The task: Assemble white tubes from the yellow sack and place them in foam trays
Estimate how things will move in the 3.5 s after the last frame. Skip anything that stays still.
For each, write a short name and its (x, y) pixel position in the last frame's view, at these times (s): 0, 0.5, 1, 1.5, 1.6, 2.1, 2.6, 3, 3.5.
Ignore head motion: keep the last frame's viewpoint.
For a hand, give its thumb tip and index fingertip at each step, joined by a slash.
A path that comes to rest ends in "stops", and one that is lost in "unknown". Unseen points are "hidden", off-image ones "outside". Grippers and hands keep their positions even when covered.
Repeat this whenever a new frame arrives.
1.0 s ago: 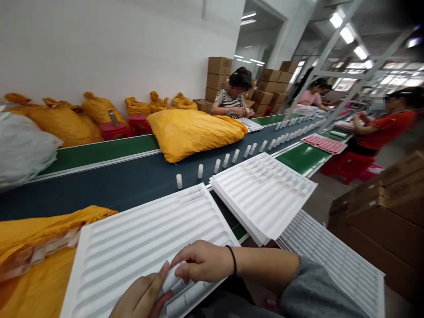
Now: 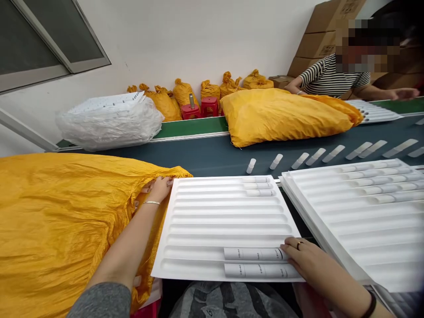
white plastic tube: hidden (194, 211) (210, 229) (217, 232) (216, 241) (254, 201) stops
printed white tube sleeve: (285, 254) (252, 227) (234, 223) (232, 228) (231, 235) (269, 200) stops
white plastic tube: hidden hidden hidden hidden hidden hidden hidden (198, 228) (214, 223)
printed white tube sleeve: (270, 254) (270, 254) (270, 254) (270, 254) (270, 254) (270, 254) (272, 245) (233, 226) (237, 227)
left hand: (174, 183)/(171, 180) (191, 216)/(187, 206) (216, 236)/(218, 226) (222, 243)/(222, 226) (222, 253)/(220, 229) (138, 207)/(133, 198) (153, 208)/(154, 196) (205, 229)/(198, 218) (208, 224)/(202, 215)
right hand: (296, 255)/(281, 251) (257, 231)/(250, 219) (248, 227)/(232, 219) (236, 233)/(226, 222) (236, 241)/(226, 229) (274, 214)/(269, 207) (279, 250)/(271, 241) (241, 233)/(235, 222) (244, 229)/(237, 219)

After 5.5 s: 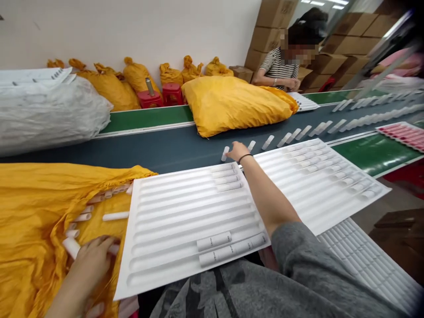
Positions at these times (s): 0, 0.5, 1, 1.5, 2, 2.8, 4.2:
white plastic tube: (227, 149) (225, 161) stops
printed white tube sleeve: (225, 156) (223, 167) stops
white plastic tube: (113, 249) (145, 235) (177, 235) (179, 242) (180, 234) (225, 160) (225, 160)
printed white tube sleeve: (221, 238) (222, 240) (208, 229) (198, 235) (192, 230) (223, 166) (223, 166)
white plastic tube: hidden hidden hidden hidden (103, 227) (130, 220) (161, 249)
printed white tube sleeve: (204, 244) (204, 244) (204, 244) (204, 244) (204, 244) (204, 244) (170, 239)
left hand: (105, 250)/(114, 242) (156, 233)/(149, 222) (176, 240)/(165, 234) (179, 256)/(180, 241) (179, 248)/(175, 220) (137, 223)/(136, 211) (175, 253)/(167, 221)
right hand: (226, 155)/(231, 149) (230, 239)/(223, 236) (219, 228)/(204, 220) (205, 231)/(196, 226) (196, 226)/(193, 219) (206, 225)/(209, 227) (181, 242)/(171, 236)

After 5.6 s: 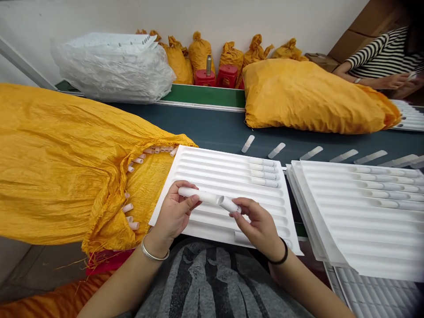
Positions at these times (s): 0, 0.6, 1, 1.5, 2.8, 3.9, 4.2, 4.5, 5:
white plastic tube: (197, 195) (194, 207) (193, 204) (180, 203) (282, 138) stops
printed white tube sleeve: (229, 205) (218, 202) (211, 197) (186, 192) (276, 145) stops
white plastic tube: hidden hidden hidden hidden (105, 193) (183, 202) (187, 198) (181, 194) (206, 140)
printed white tube sleeve: (243, 238) (243, 238) (243, 238) (243, 238) (247, 232) (209, 198) (209, 193) (203, 189) (216, 145)
left hand: (198, 196)/(189, 186) (202, 213)/(202, 202) (198, 213)/(200, 198) (188, 218)/(185, 188) (111, 194)/(91, 177) (193, 208)/(198, 198) (191, 206)/(197, 191) (191, 203)/(194, 183) (163, 172)/(158, 163)
right hand: (236, 215)/(234, 203) (228, 203)/(221, 195) (223, 197)/(216, 190) (201, 195)/(194, 189) (256, 240)/(252, 228) (221, 202)/(211, 189) (217, 192)/(210, 186) (212, 203)/(206, 174) (218, 151)/(219, 146)

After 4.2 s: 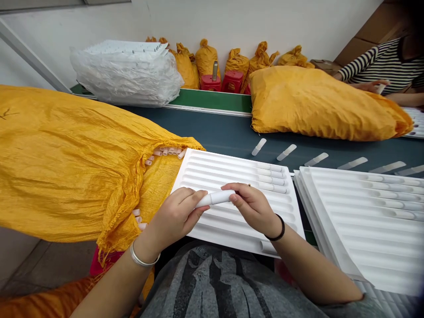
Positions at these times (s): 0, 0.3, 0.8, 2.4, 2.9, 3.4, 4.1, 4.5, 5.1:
white plastic tube: (203, 201) (197, 197) (215, 144) (268, 142) (268, 142) (268, 142) (268, 142) (268, 142) hidden
printed white tube sleeve: (223, 196) (216, 193) (225, 149) (263, 149) (263, 149) (263, 149) (263, 149) (263, 149) hidden
white plastic tube: hidden hidden hidden hidden (173, 169) (201, 196) (216, 204) (209, 207) (248, 145)
printed white tube sleeve: (268, 246) (268, 246) (268, 246) (266, 247) (263, 209) (231, 195) (231, 200) (227, 205) (243, 151)
left hand: (203, 209)/(209, 194) (202, 206)/(206, 186) (173, 174)/(167, 165) (170, 158)/(165, 157) (171, 157)/(178, 169) (215, 199)/(207, 193) (217, 210)/(223, 197) (221, 209)/(222, 183) (140, 185)/(145, 178)
right hand: (229, 196)/(221, 189) (224, 207)/(218, 177) (227, 155)/(227, 150) (279, 252)/(270, 243) (270, 216)/(268, 209) (242, 199)/(233, 189) (238, 192)/(230, 196) (231, 210)/(223, 196) (241, 146)/(247, 144)

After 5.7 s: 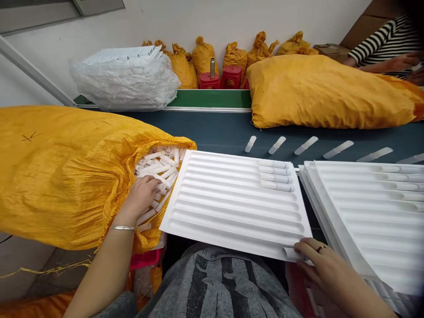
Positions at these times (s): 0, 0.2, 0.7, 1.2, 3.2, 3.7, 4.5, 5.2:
white plastic tube: hidden (177, 190) (225, 204) (218, 221) (313, 142) stops
printed white tube sleeve: (293, 254) (296, 254) (268, 218) (228, 232) (303, 150) stops
bunch of assembled white tubes: hidden hidden hidden hidden outside (422, 189) outside (275, 195)
left hand: (157, 189)/(162, 184) (181, 196)/(178, 186) (226, 214)/(220, 204) (219, 238)/(217, 226) unknown
right hand: (304, 258)/(294, 250) (304, 258)/(296, 247) (266, 221)/(262, 207) (239, 228)/(230, 216) outside/(421, 184) outside/(408, 180) outside (275, 220)/(275, 196)

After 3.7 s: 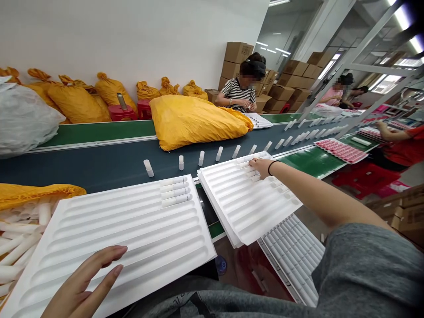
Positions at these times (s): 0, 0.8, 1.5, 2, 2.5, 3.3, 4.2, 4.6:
bunch of assembled white tubes: (255, 170) (264, 177) (176, 213) (184, 220) (181, 220) (178, 222) stops
bunch of assembled white tubes: hidden hidden (294, 195) (294, 195) (297, 192) (303, 206) (185, 247) (178, 246)
left hand: (121, 268)/(124, 251) (124, 257)/(127, 242) (174, 250)/(175, 209) (181, 248)/(186, 216) (178, 233)/(181, 207) (157, 223)/(158, 206) (155, 246)/(166, 230) (180, 283)/(180, 238)
right hand: (262, 179)/(249, 168) (257, 180)/(253, 176) (177, 240)/(168, 216) (298, 190)/(290, 180) (306, 197)/(291, 187) (309, 206)/(298, 201) (191, 244)/(180, 235) (177, 280)/(172, 251)

